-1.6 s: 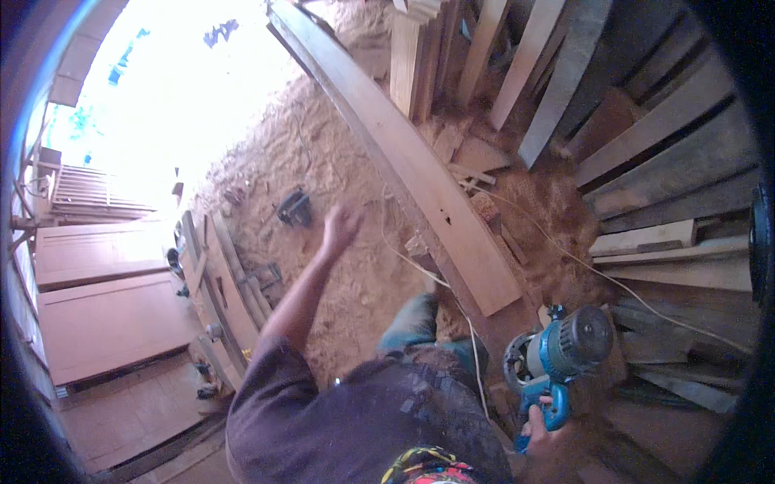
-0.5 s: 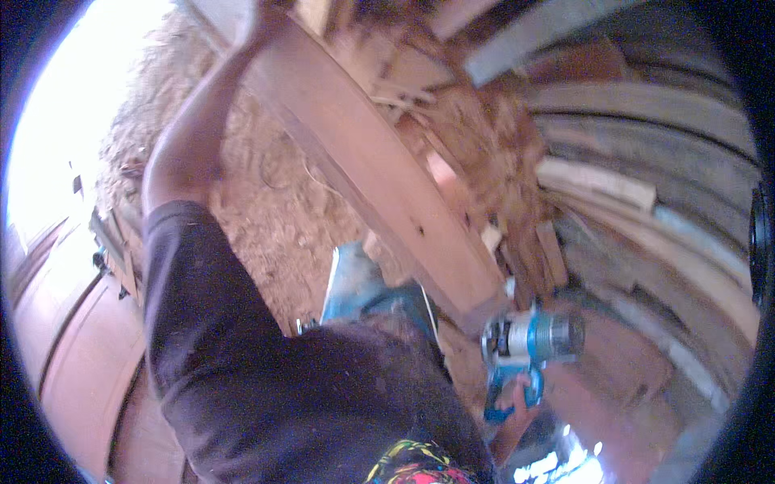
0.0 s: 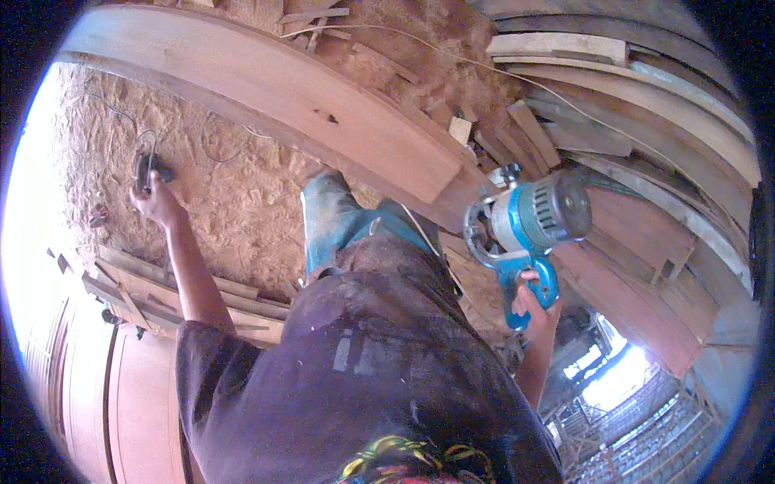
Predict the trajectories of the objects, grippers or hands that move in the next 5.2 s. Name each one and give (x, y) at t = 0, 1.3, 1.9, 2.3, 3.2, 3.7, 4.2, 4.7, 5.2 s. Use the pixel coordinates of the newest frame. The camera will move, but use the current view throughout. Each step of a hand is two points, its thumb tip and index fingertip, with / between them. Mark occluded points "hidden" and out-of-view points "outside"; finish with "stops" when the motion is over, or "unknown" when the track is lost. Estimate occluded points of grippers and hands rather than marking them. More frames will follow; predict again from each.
blue and silver electric router: (526, 224) (491, 144) (483, 136) (477, 132) (392, 59) (309, 2) outside outside outside
white power cord: (419, 230) (414, 195) (383, 199) (350, 195) (243, 111) (206, 62) (182, 86) (163, 88) (161, 98)
left hand: (152, 169)/(137, 171) (461, 227)/(452, 218) (339, 199)/(325, 215) (265, 209)/(267, 181) (156, 94)/(143, 103) (143, 41)/(122, 63) (150, 42)/(132, 50) (149, 41)/(131, 50) (177, 39)/(147, 52)
right hand: (523, 287)/(526, 275) (505, 199)/(508, 188) (499, 192)/(503, 190) (493, 190)/(499, 189) (428, 138)/(433, 131) (351, 69)/(356, 61) (273, 31)/(274, 23) (210, 13)/(212, 4) (181, 6)/outside

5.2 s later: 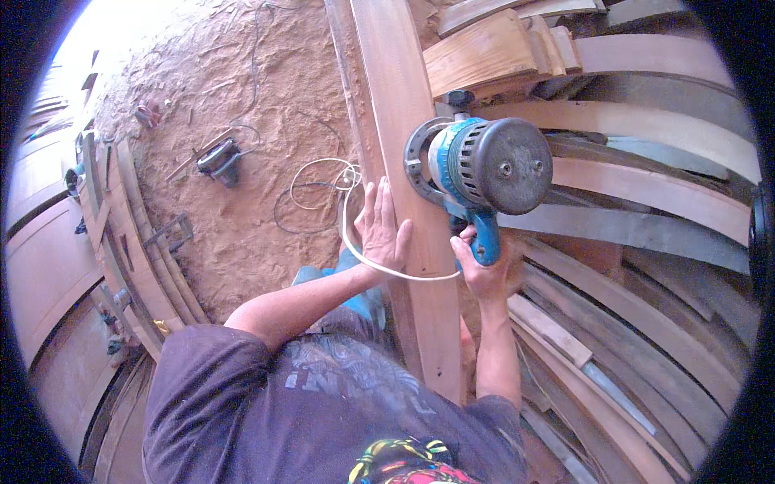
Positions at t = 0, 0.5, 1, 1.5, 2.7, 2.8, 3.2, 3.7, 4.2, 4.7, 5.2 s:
blue and silver electric router: (480, 167) (470, 137) (471, 122) (467, 82) outside outside outside outside outside outside hidden
white power cord: (357, 252) (346, 232) (344, 180) (358, 192) (341, 38) (340, 32) outside outside outside outside outside
left hand: (411, 225)/(383, 186) (401, 246)/(387, 191) (360, 220)/(373, 215) outside outside outside outside outside outside outside outside
right hand: (453, 240)/(464, 235) (450, 202)/(457, 200) (453, 190)/(463, 186) (448, 146)/(455, 144) (416, 4)/(423, 1) outside outside outside outside outside outside

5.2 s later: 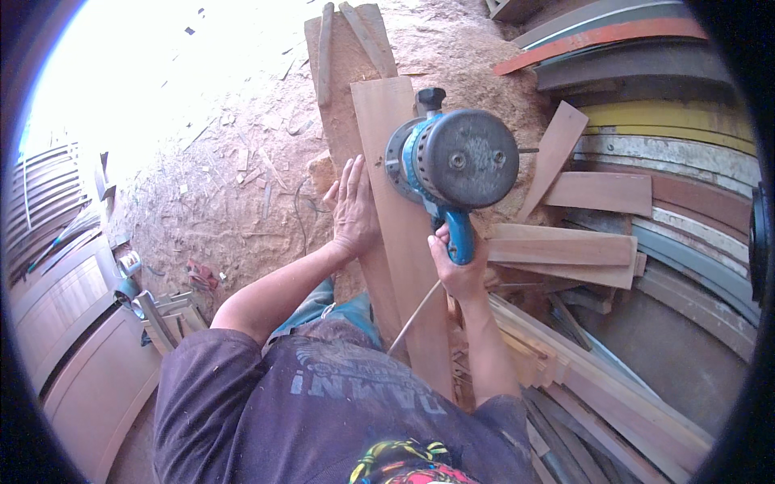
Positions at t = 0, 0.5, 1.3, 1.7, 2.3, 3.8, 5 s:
blue and silver electric router: (451, 161) (445, 123) (493, 347) (453, 354) (383, 349) (357, 349) (428, 374)
long light wooden plank: (412, 260) (412, 260) (412, 260) (412, 260) (461, 259) (387, 276) (389, 165)
white power cord: (412, 318) (405, 300) (377, 367) (384, 301) (361, 288) (345, 320) (368, 307)
left hand: (374, 202)/(363, 163) (369, 198)/(363, 163) (374, 179)/(366, 144) (367, 89)/(358, 69) (433, 263)/(476, 258) (318, 237)/(356, 214) (334, 195)/(341, 193)
right hand: (433, 236)/(439, 237) (434, 200)/(441, 189) (451, 379)/(463, 372) (423, 364)/(428, 366) (375, 351)/(371, 354) (355, 351)/(350, 353) (408, 380)/(411, 381)

